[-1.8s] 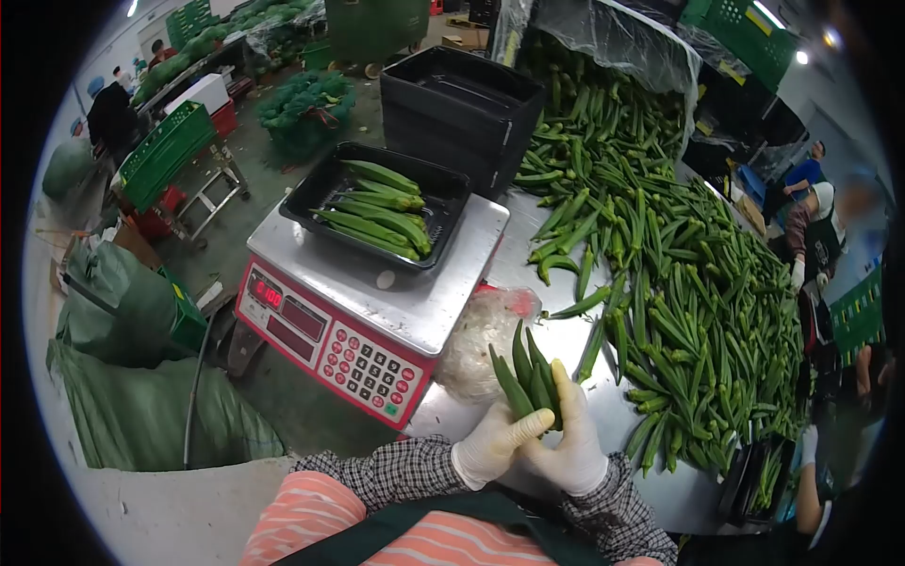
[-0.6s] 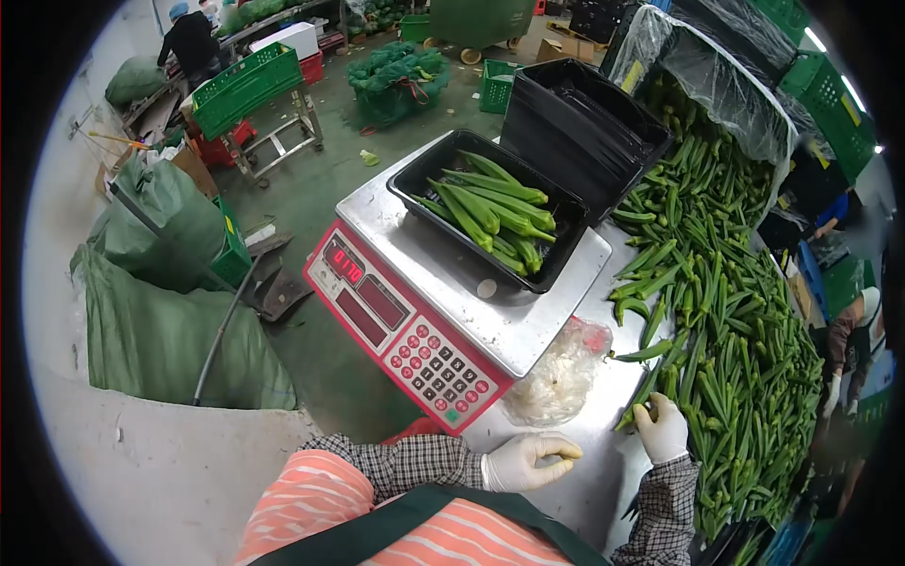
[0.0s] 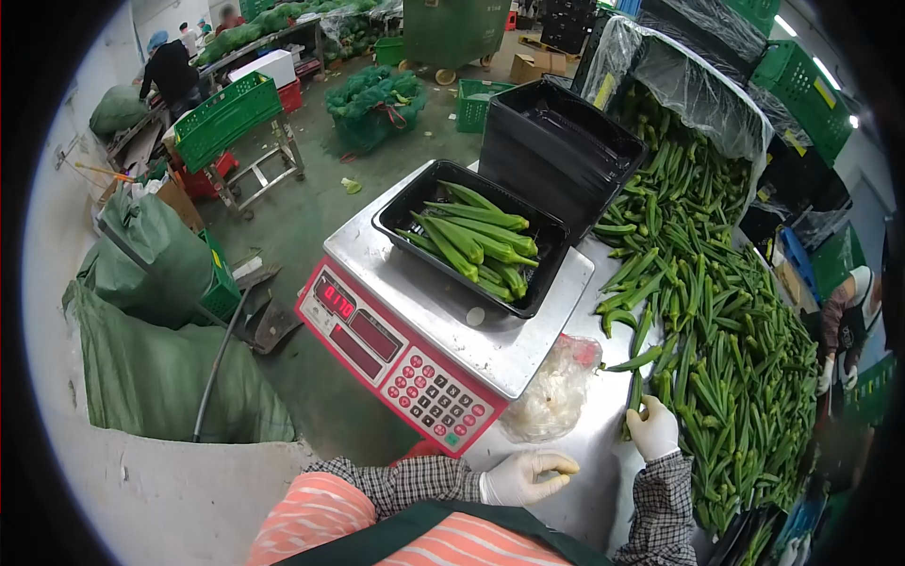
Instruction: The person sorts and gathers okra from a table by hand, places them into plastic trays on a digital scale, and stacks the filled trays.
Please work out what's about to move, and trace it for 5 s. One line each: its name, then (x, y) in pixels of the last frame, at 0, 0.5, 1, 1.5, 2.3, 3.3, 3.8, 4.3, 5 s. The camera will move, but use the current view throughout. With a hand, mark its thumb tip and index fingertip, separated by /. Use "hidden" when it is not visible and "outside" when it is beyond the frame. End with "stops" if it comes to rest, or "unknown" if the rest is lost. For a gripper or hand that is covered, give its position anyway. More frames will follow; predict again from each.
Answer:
black plastic tray: (471, 238) (471, 238) (471, 238) (471, 238) (471, 238) (473, 237) (661, 416) outside outside
okra pod: (498, 248) (498, 246) (659, 323) hidden hidden hidden hidden hidden hidden
okra pod: (632, 403) (632, 403) (632, 403) (632, 403) (626, 351) (494, 258) hidden hidden hidden
left hand: (563, 482)/(574, 471) (559, 483)/(571, 470) (558, 481)/(569, 472) (560, 482)/(570, 475) (559, 487)/(572, 477) (560, 488)/(571, 476) (551, 478)/(560, 473) (616, 504)/(617, 499) (615, 505)/(619, 500)
right hand: (629, 412)/(642, 402) (522, 275)/(523, 257) (664, 353)/(663, 346) outside (639, 388)/(641, 367) (543, 275)/(543, 300) (692, 466)/(680, 465) outside outside

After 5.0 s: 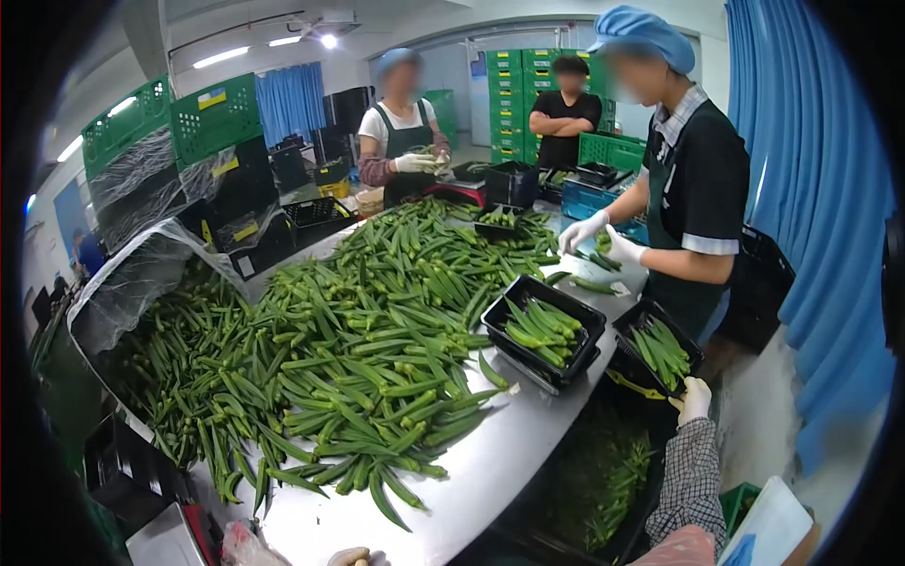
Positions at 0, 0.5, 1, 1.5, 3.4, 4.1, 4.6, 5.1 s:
black plastic tray: (659, 350) (602, 310) stops
right hand: (686, 378)/(684, 378) (613, 343)/(615, 345) (579, 399)/(599, 380) (580, 398)/(599, 381) unknown

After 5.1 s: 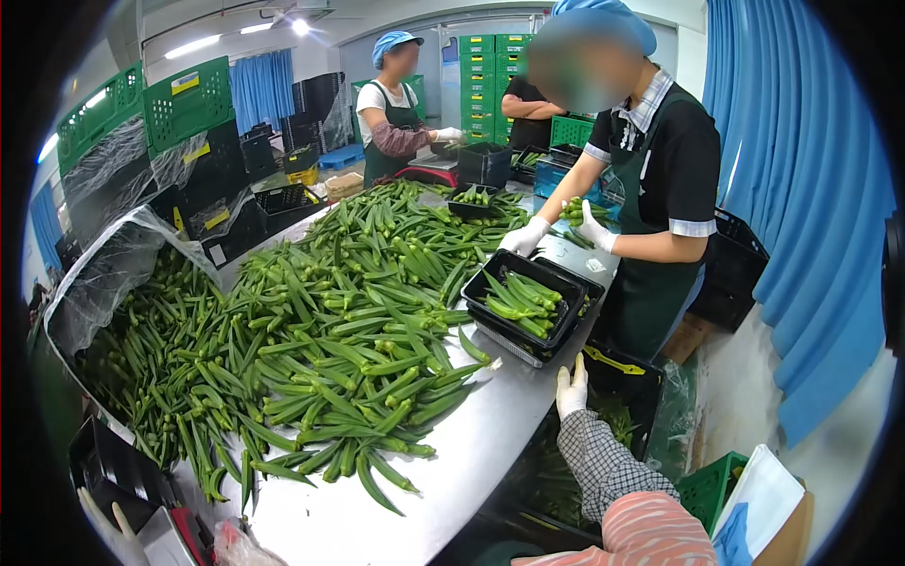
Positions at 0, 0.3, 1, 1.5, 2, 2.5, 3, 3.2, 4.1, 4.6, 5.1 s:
black plastic tray: (88, 460) (88, 460) (84, 460) hidden outside stops
large bunch of okra: hidden hidden hidden hidden hidden (375, 481) (344, 528) (343, 527) (331, 559) (351, 554) (336, 555)
right hand: (560, 371)/(580, 353) (561, 371)/(580, 354) (563, 368)/(580, 352) (564, 367)/(578, 352) (474, 408)/(463, 385) (392, 471)/(369, 464) (387, 435)/(371, 416) (388, 438)/(382, 423) (387, 471)/(374, 464) (399, 485)/(392, 469) (377, 504)/(366, 485)

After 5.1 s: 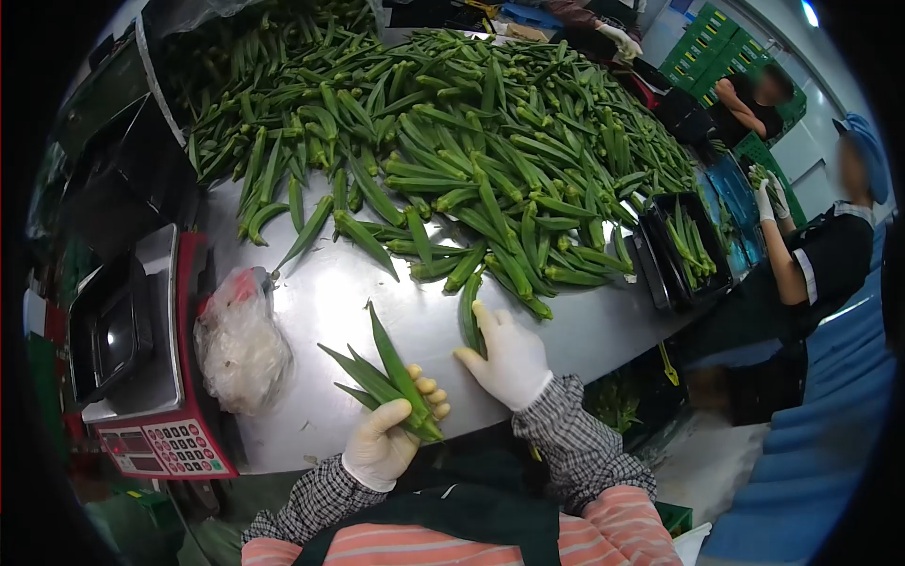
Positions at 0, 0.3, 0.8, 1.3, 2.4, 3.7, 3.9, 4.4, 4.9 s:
large bunch of okra: (392, 382) (385, 397) (405, 389) (399, 382) (412, 391) (408, 395) stops
okra pod: hidden hidden hidden hidden hidden (514, 247) (514, 247) (517, 248) (677, 349)
left hand: (405, 405)/(418, 372) (414, 414)/(416, 379) (413, 409)/(431, 375) (402, 399)/(426, 381) (402, 405)/(439, 376) (397, 411)/(424, 370) stops
right hand: (473, 341)/(477, 313) (524, 367)/(515, 347) (514, 282)/(525, 265) (442, 403)/(440, 374) (505, 242)/(517, 228) (529, 269)/(537, 261) (524, 269)/(536, 250) (524, 270)/(534, 249) (685, 354)/(691, 335)

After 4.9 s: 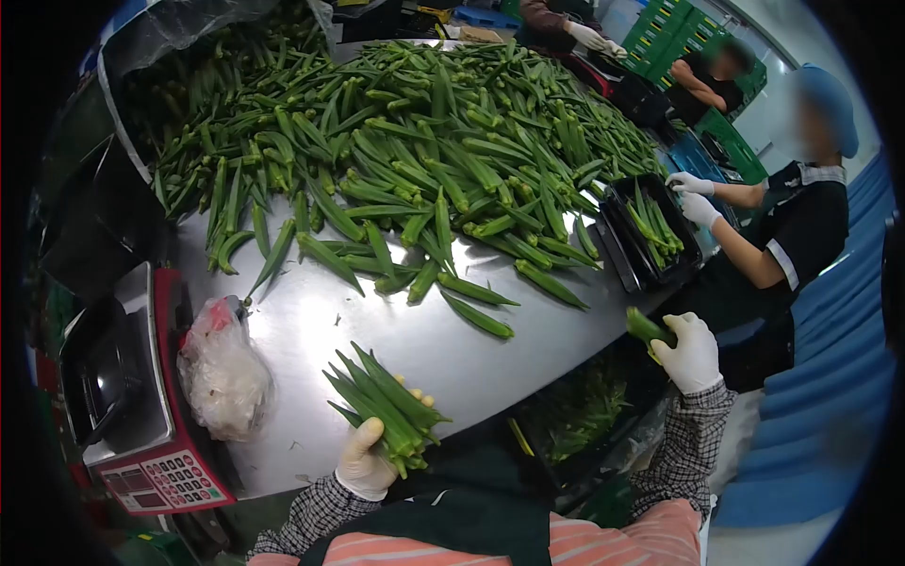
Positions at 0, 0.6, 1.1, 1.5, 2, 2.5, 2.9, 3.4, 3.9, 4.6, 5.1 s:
large bunch of okra: (386, 408) (387, 406) (384, 408) (382, 412) (383, 414) (381, 410) (368, 384) (108, 333) (97, 361) stops
okra pod: (475, 290) (475, 290) (530, 299) (524, 296) (516, 333) (517, 333) hidden hidden hidden hidden hidden
okra pod: (478, 317) (478, 317) (478, 317) (495, 334) (517, 355) (520, 314) hidden hidden hidden hidden hidden
left hand: (376, 420)/(401, 381) (379, 424)/(401, 382) (377, 426)/(402, 385) (378, 427)/(405, 385) (382, 424)/(409, 388) (375, 425)/(413, 400) (377, 407)/(390, 384) (78, 375)/(82, 327) unknown
right hand: (658, 334)/(661, 314) (564, 274)/(564, 270) (534, 317)/(531, 295) (531, 312)/(532, 293) (528, 349)/(531, 333) (523, 346)/(527, 333) (405, 418)/(410, 353) (85, 365)/(68, 278) (54, 310)/(64, 303) (258, 239)/(259, 240) (449, 273)/(438, 267)

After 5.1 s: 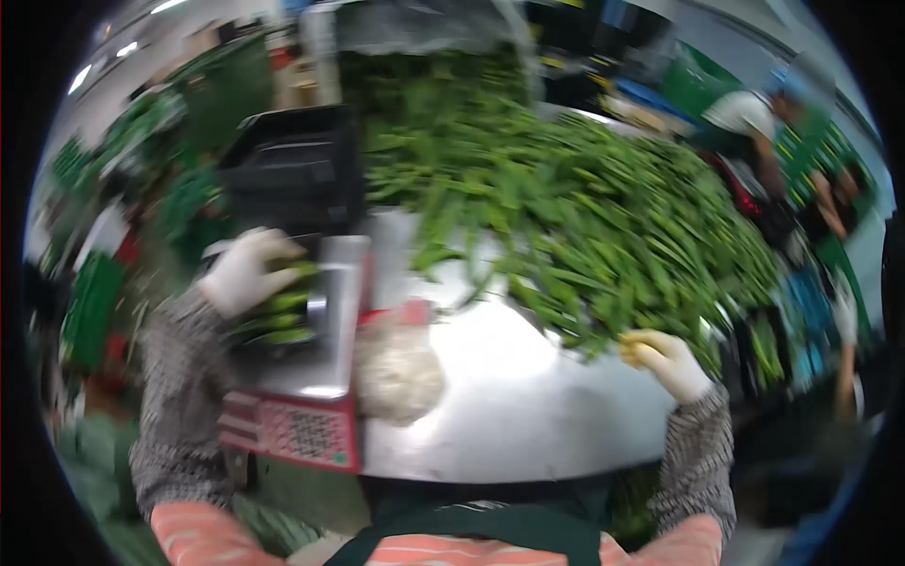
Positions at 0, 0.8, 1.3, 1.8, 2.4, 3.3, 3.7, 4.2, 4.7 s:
small bunch of okra: hidden hidden hidden hidden (644, 368) (547, 445) (540, 428) (535, 436) (524, 428)
okra pod: hidden hidden hidden hidden (655, 359) (656, 363) (649, 377) (635, 404) (555, 420)
okra pod: hidden hidden (688, 373) (621, 381) (621, 381) (621, 381) (621, 381) (634, 384) (632, 386)
left hand: (291, 273)/(292, 256) (551, 466)/(563, 451) (559, 465)/(572, 455) (557, 465)/(568, 456) (558, 466)/(568, 455) (567, 456)/(573, 441) (570, 450)/(582, 442) (582, 450)/(591, 435) (571, 443)/(575, 426)
right hand: (639, 350)/(627, 343) (686, 335)/(688, 326) (700, 365)/(697, 361) (685, 328)/(690, 323) (714, 422)/(718, 412) (660, 390)/(664, 377) (659, 396)/(664, 385) (646, 419)/(635, 412) (646, 412)/(646, 400)

